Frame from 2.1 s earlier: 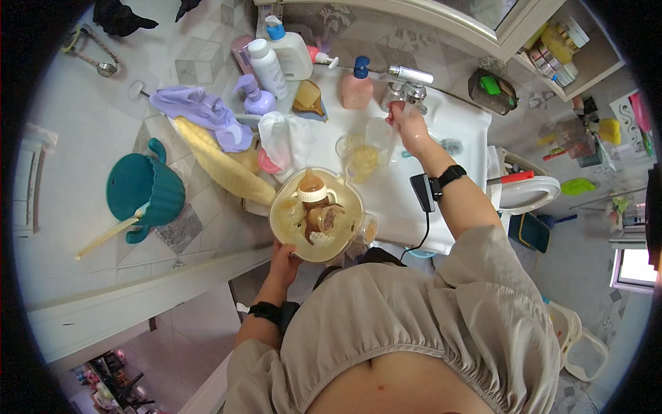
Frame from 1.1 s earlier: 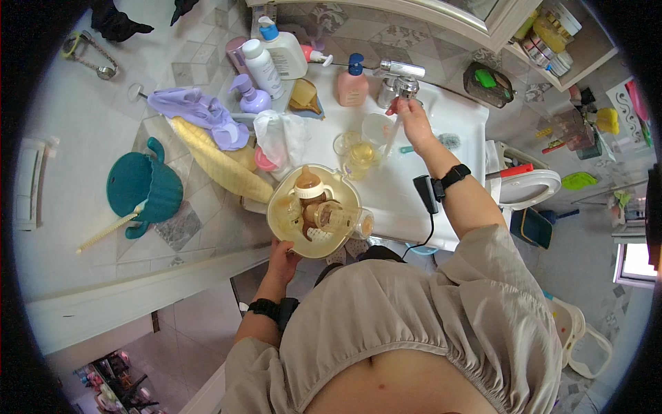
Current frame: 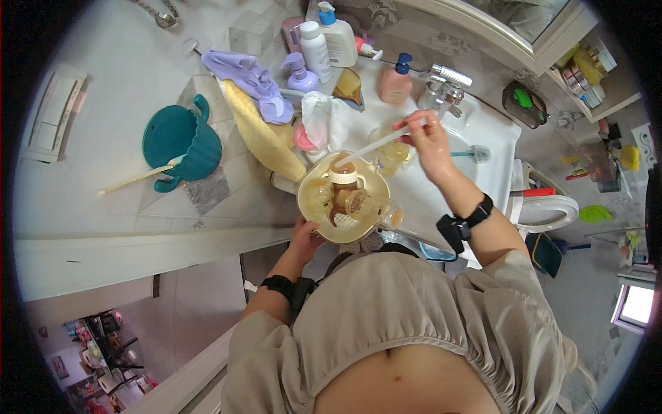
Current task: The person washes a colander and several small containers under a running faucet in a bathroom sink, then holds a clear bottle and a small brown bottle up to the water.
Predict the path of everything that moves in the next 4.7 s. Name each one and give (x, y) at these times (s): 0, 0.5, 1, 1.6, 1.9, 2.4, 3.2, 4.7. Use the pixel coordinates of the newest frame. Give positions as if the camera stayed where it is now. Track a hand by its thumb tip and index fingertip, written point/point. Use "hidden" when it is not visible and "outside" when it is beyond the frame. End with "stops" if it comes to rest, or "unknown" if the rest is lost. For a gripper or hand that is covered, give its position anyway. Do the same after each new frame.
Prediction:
pale yellow colander: (343, 198) (337, 204) (330, 215) (327, 212) stops
long translucent straw: (379, 143) (331, 160) (318, 173) (313, 170) stops
clear baby bottle: hidden hidden (377, 140) (419, 136) (419, 136) (419, 136) (441, 135) (426, 123)
left hand: (316, 225)/(314, 213) (312, 233)/(309, 215) (306, 243)/(301, 227) (303, 241)/(305, 225) stops
right hand: (411, 120)/(410, 120) (364, 126)/(370, 122) (378, 159)/(376, 151) (426, 147)/(421, 133) (430, 148)/(423, 137) (432, 130)/(428, 127) (449, 121)/(440, 118) (442, 114)/(417, 108)

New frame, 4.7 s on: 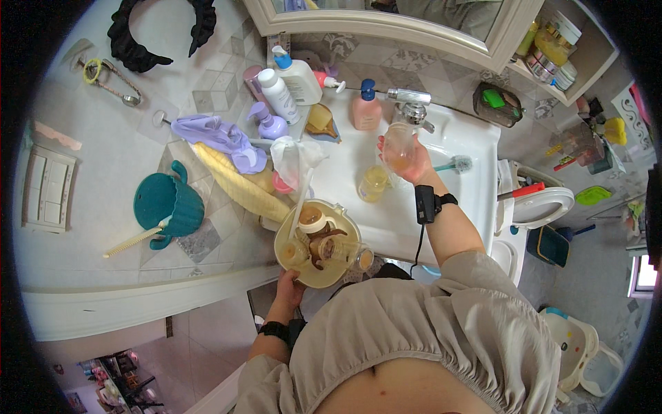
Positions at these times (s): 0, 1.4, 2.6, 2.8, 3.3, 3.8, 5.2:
long translucent straw: (300, 205) (298, 205) (305, 206) (313, 202) stops
right hand: (415, 132)/(389, 132) (389, 163)/(410, 130) (393, 165)/(411, 133) (392, 162)/(406, 133) (413, 133)/(396, 133) (407, 127)/(384, 130) (392, 155)/(407, 128)

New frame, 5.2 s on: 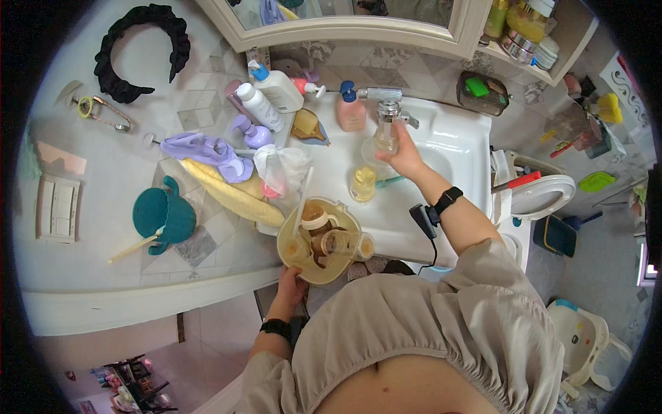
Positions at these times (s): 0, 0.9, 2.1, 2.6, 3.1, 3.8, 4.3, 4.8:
clear baby bottle: (386, 137) (382, 144) (315, 212) (322, 227) stops
yellowish baby bottle with purple heart: (362, 184) (362, 184) (362, 184) (362, 184) (362, 184) (359, 182) (381, 182) (382, 178)
teal bottle brush: (390, 181) (390, 181) (390, 181) (406, 174) (451, 162) (460, 167) stops
right hand: (377, 154)/(391, 125) (380, 143)/(386, 128) (319, 221)/(312, 200) (400, 194)/(393, 182) (450, 180)/(447, 176) (372, 197)/(368, 189) (396, 193)/(392, 189) (379, 191)/(394, 171)

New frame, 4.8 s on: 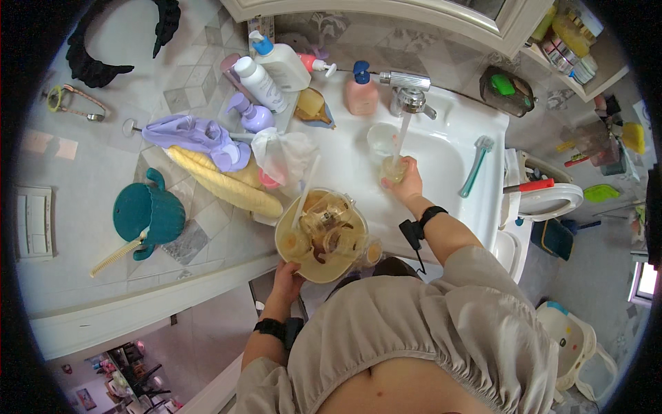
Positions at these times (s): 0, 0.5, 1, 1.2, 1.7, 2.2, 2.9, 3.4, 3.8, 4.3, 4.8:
yellowish baby bottle with purple heart: (393, 170) (393, 172) (402, 165) (409, 149) (391, 146) (397, 150) (396, 146) (396, 150) (398, 155) (403, 134) (401, 135)
right hand: (385, 181)/(403, 161) (410, 158)/(412, 166) (424, 152)/(410, 160) (433, 143)/(414, 150) (412, 119)/(405, 122) (393, 136)/(407, 120) (389, 145)/(415, 115) (394, 148)/(420, 118) (420, 127)/(397, 135) (435, 117)/(402, 115) (421, 117)/(387, 120)

